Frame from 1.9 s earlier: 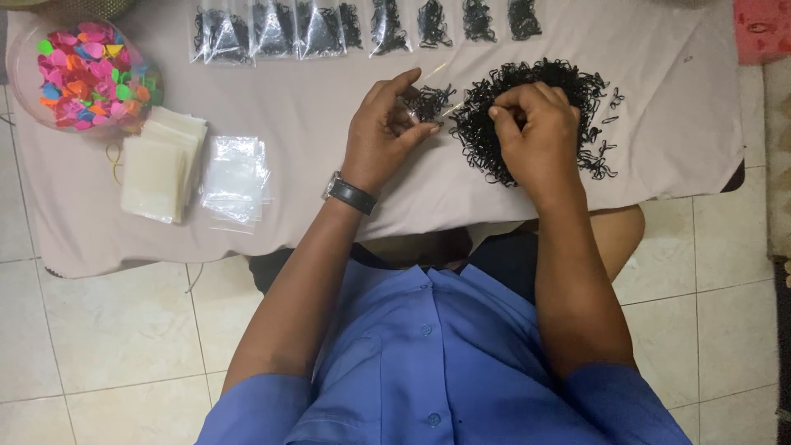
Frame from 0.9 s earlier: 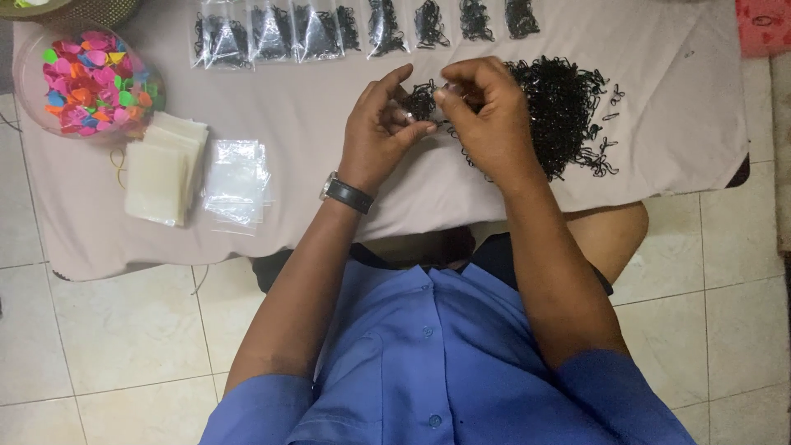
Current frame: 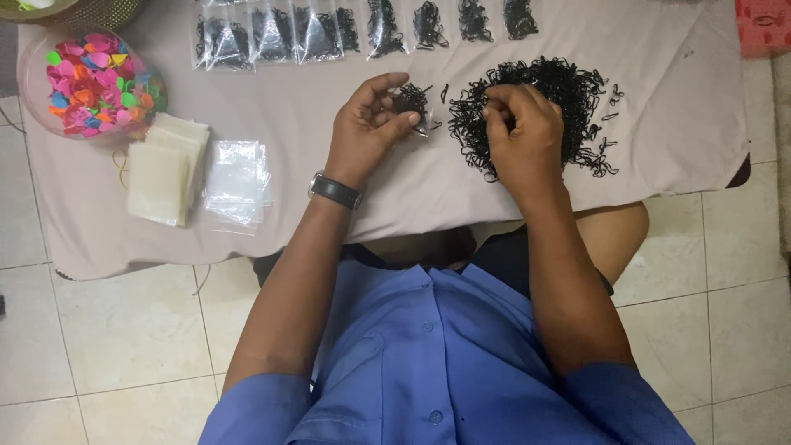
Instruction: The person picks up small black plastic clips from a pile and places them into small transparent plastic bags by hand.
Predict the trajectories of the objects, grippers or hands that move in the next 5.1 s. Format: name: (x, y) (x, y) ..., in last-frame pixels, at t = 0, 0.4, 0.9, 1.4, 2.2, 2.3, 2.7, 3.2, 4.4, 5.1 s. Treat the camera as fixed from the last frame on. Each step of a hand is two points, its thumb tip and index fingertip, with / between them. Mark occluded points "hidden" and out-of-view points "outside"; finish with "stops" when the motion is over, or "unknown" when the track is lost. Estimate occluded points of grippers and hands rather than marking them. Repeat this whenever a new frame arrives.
small clear bag of black clips: (412, 103) (424, 113) (425, 113) (422, 106) (424, 106) (420, 106) (375, 47) (355, 22) (360, 36) (360, 36)
pinch of small black clips: (492, 104) (478, 85) (446, 90) hidden hidden hidden hidden hidden hidden hidden
left hand: (416, 117)/(405, 79) (425, 128)/(417, 95) (430, 135)/(422, 94) (416, 119)/(413, 88) (410, 111)/(410, 88) (407, 107)/(407, 86) (366, 58)/(360, 43) (382, 80)/(370, 42) (391, 164)/(380, 134) (388, 165)/(378, 138)
right hand: (489, 111)/(486, 96) (480, 88)/(485, 71) (451, 65)/(452, 49) (439, 107)/(438, 75) (453, 115)/(449, 93) (448, 123)/(443, 102) (424, 153)/(424, 132) (423, 153)/(423, 132) (508, 136)/(530, 107) (518, 110)/(520, 101)

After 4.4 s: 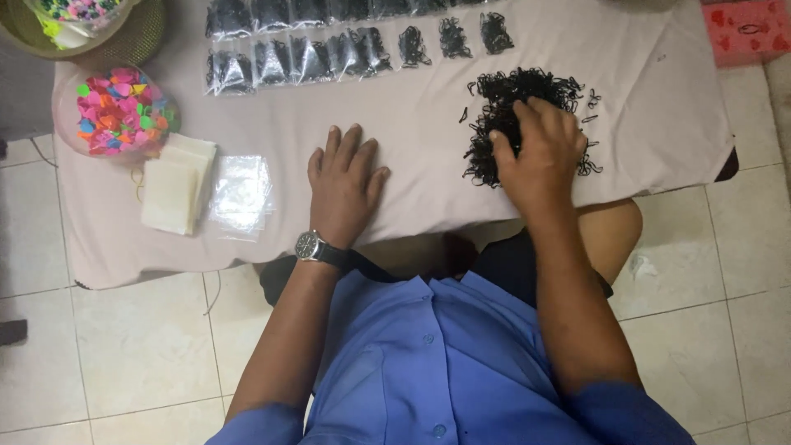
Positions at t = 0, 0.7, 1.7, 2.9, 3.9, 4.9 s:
left hand: (386, 170)/(375, 143) (383, 171)/(373, 146) (385, 169)/(373, 143) (381, 168)/(372, 145) (382, 169)/(373, 145) (260, 196)/(243, 176)
right hand: (494, 138)/(512, 110) (501, 113)/(502, 104) (517, 114)/(507, 96) (537, 99)/(530, 90) (479, 143)/(488, 105) (528, 120)/(523, 104)

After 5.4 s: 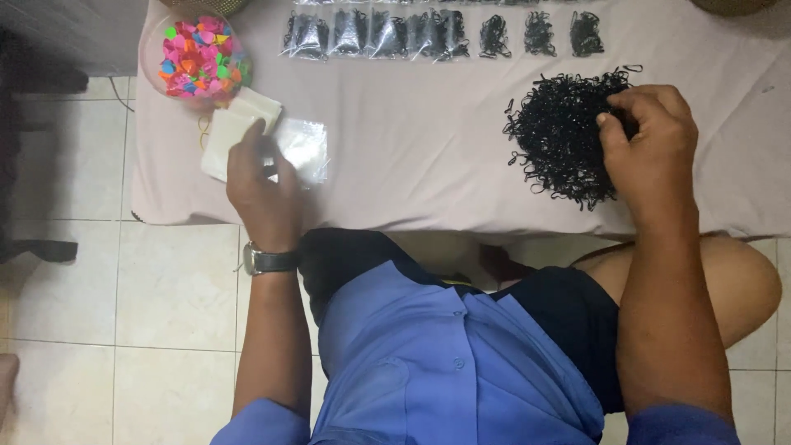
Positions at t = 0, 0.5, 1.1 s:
empty small clear plastic bag: (294, 153) (464, 164) (471, 147)
left hand: (273, 153)/(265, 120) (452, 147)/(457, 150) (461, 151)/(456, 149)
right hand: (607, 116)/(609, 100) (467, 153)/(481, 120) (480, 156)/(489, 160)

